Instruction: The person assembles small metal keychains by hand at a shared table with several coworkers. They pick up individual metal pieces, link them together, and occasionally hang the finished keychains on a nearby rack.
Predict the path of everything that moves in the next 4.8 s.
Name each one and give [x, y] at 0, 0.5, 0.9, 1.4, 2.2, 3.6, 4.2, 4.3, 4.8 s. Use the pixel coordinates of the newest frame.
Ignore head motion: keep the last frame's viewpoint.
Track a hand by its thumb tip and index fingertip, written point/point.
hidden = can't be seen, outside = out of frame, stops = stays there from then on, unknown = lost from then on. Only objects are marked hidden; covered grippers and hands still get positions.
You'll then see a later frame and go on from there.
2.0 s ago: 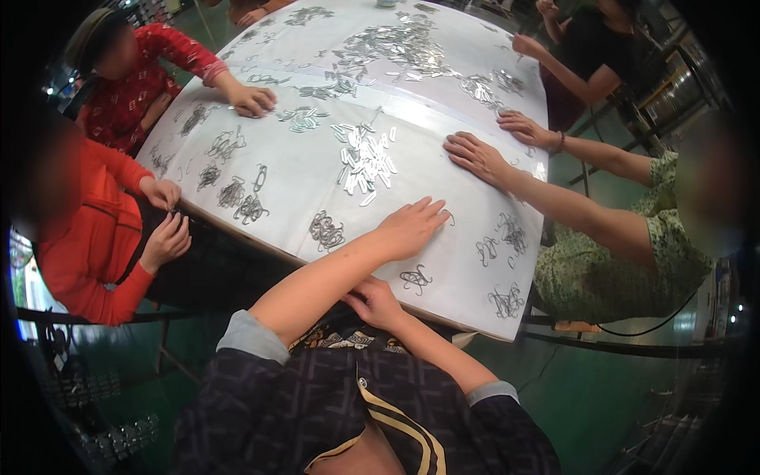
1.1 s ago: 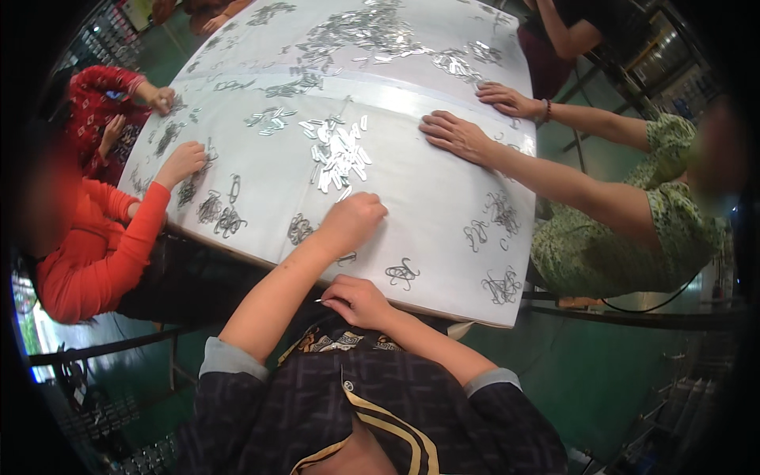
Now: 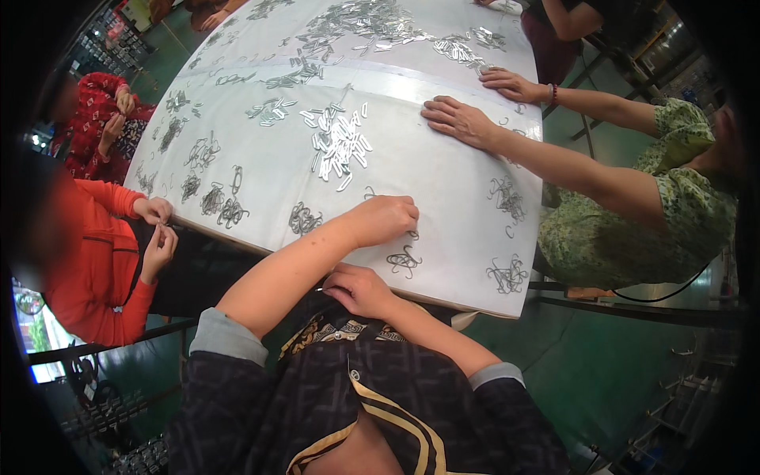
chain of wire hooks and metal plates: [319, 292] [320, 291] [324, 291] [322, 289] [328, 280] [325, 286] [320, 284] [320, 283] [324, 277]
small bunch of wire hooks: [412, 230] [361, 247] [348, 245] stops
left hand: [401, 231]/[407, 230] [348, 246]/[360, 243] [364, 202]/[366, 200] [375, 195]/[375, 194] [318, 284]/[312, 281] [319, 288]/[316, 284] [310, 286]/[310, 284] [310, 284]/[310, 282] [321, 285]/[317, 279]
right hand: [330, 293]/[330, 290] [330, 293]/[330, 289] [333, 293]/[333, 289] [331, 292]/[330, 288] [336, 282]/[337, 279] [365, 197]/[369, 185] [322, 216]/[323, 207] [321, 244]/[319, 233] [325, 264]/[323, 252]

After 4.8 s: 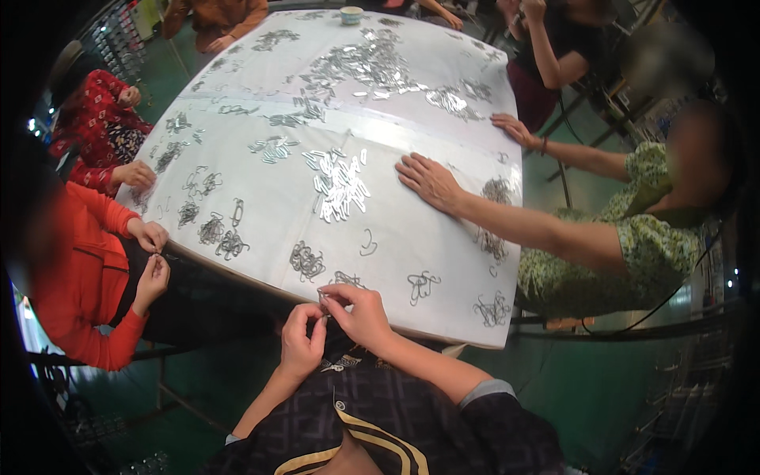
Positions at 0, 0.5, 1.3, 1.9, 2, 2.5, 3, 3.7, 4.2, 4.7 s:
chain of wire hooks and metal plates: [324, 312] [327, 306] [337, 321] [335, 320] [336, 318] [325, 306] [307, 307] [300, 304] [325, 304] [340, 306]
single wire hook: [368, 240] [368, 240] [353, 236] [341, 232] [327, 252] [313, 297] [300, 303] [293, 298] [317, 310] hidden
oblong metal plate: hidden hidden hidden hidden hidden hidden [377, 207] [326, 259] [326, 293] [343, 299]
left hand: [321, 319]/[318, 313] [326, 317]/[322, 311] [372, 242]/[371, 239] [344, 240]/[344, 239] [328, 261]/[327, 259] [316, 302]/[313, 300] [303, 312]/[306, 305] [297, 310]/[297, 302] [321, 315]/[316, 312] [334, 318]/[332, 312]
right hand: [325, 300]/[324, 289] [330, 305]/[329, 297] [344, 323]/[341, 316] [339, 320]/[338, 313] [339, 316]/[338, 309] [333, 308]/[328, 288] [378, 208]/[382, 202] [326, 262]/[328, 258] [330, 295]/[332, 292] [345, 301]/[347, 300]

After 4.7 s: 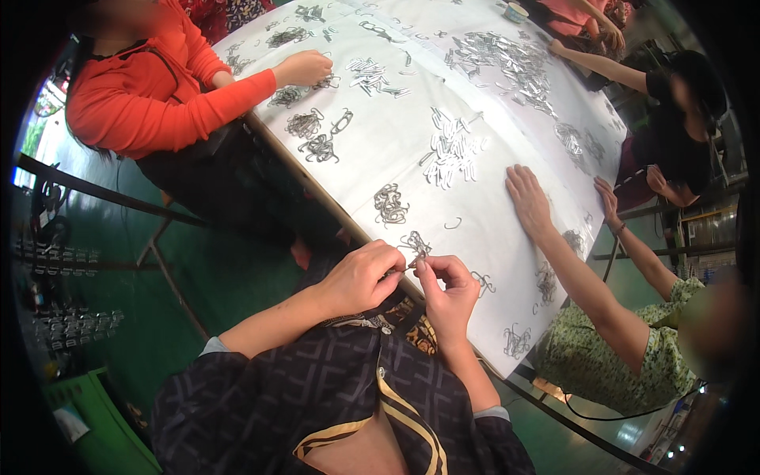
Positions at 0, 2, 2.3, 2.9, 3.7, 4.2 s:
chain of wire hooks and metal plates: [411, 266] [396, 253] [362, 226] [265, 178] [62, 293] [60, 336]
single wire hook: hidden hidden [355, 207] [154, 105] hidden hidden
oblong metal plate: [418, 261] [394, 253] hidden hidden hidden hidden
left hand: [398, 274]/[399, 268] [384, 250]/[386, 247] [344, 223]/[348, 218] [158, 139]/[150, 125] unknown
right hand: [419, 263]/[420, 264] [396, 262]/[400, 258] [394, 251]/[406, 227] [391, 249]/[397, 206] [389, 246]/[394, 201] [394, 243]/[401, 203]

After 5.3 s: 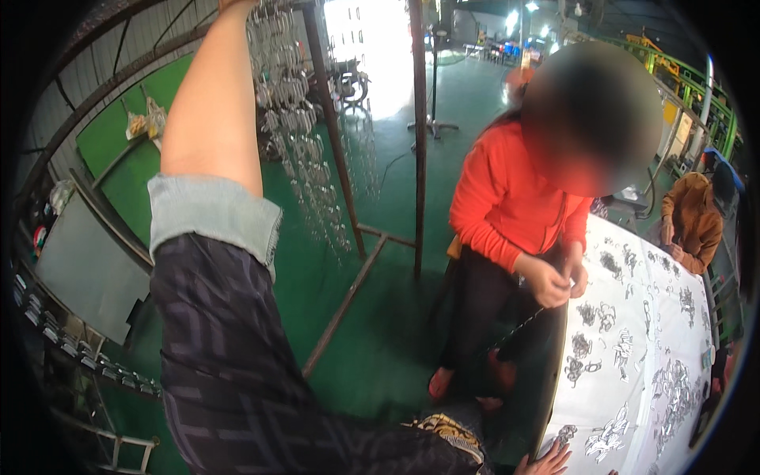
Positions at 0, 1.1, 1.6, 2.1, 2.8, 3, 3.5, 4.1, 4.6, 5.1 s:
chain of wire hooks and metal plates: [297, 137] [313, 179] [313, 179] [313, 179] [313, 179] [313, 179] hidden hidden hidden hidden
left hand: outside [328, 265]/[321, 257] [340, 255]/[333, 250] [347, 251]/[340, 253] [336, 254]/[331, 254] [335, 255]/[330, 255] [406, 342]/[403, 341] [497, 385]/[497, 382] [505, 420]/[508, 416] [550, 444]/[553, 439]
right hand: [526, 453]/[557, 440] [532, 458]/[562, 443] [529, 460]/[561, 444] [528, 461]/[561, 445] [529, 461]/[561, 445] [528, 462]/[560, 445] [523, 451]/[555, 444] [589, 459]/[595, 456] [590, 460]/[592, 458] [579, 467]/[583, 464]

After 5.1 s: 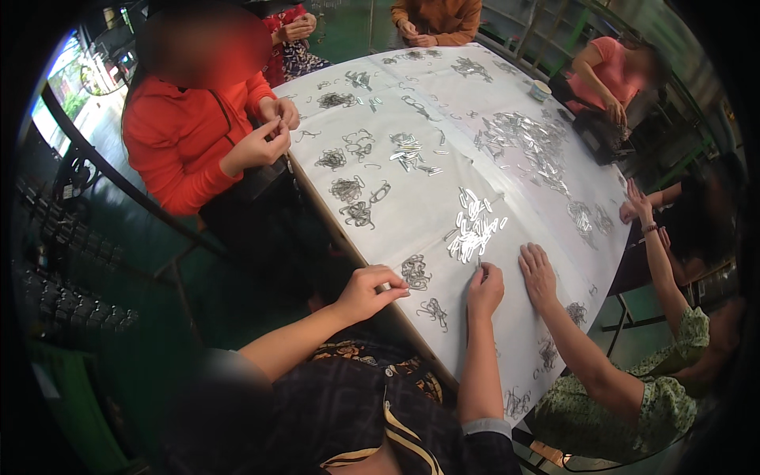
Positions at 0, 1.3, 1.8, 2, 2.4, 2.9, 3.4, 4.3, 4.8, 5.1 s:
small pile of shiny metal plates: [408, 151] [408, 151] [408, 151] [408, 151] [408, 151] [408, 151] [408, 151] [409, 150] [427, 154] [444, 168]
left hand: [403, 293]/[400, 287] [441, 242]/[436, 235] [441, 236]/[439, 227] [438, 236]/[437, 229] [443, 221]/[440, 215] [366, 161]/[363, 156] [385, 156]/[384, 142] [442, 163]/[443, 150] [445, 155]/[439, 143] [458, 181]/[459, 171]
right hand: [480, 270]/[482, 265] [476, 267]/[479, 265] [471, 265]/[480, 262] [469, 265]/[479, 262] [469, 265]/[480, 261] [466, 267]/[479, 262] [464, 268]/[483, 261] [464, 270]/[489, 259] [472, 266]/[498, 254] [461, 271]/[502, 252]

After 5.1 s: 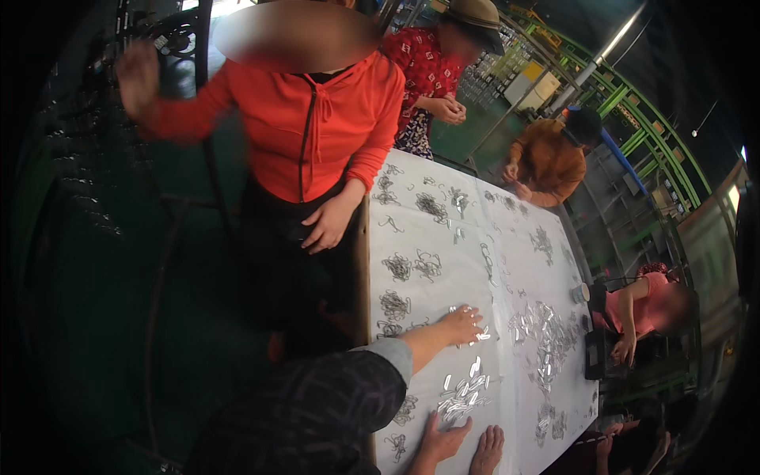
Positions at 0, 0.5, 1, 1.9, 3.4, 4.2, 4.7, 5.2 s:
large pile of shiny metal plates: [463, 394] [466, 366] [467, 350] [456, 347] stops
small pile of shiny metal plates: [473, 328] [462, 346] [464, 342] hidden hidden hidden hidden hidden
tangled heap of dark wire hooks: hidden [497, 432] [497, 432] [497, 432] [497, 432] [497, 432] [496, 435] [519, 431]
left hand: [475, 342]/[480, 333] [467, 361]/[475, 337] [465, 350]/[473, 331] [440, 374]/[456, 368] [439, 382]/[451, 370] [448, 390]/[453, 387] [479, 430]/[503, 423] [505, 421]/[516, 415]
right hand: [431, 415]/[472, 419] [444, 375]/[491, 372] [479, 351]/[490, 344] [442, 419]/[451, 412] [435, 408]/[454, 402] [432, 406]/[453, 402] [426, 406]/[453, 399] [427, 401]/[455, 398]

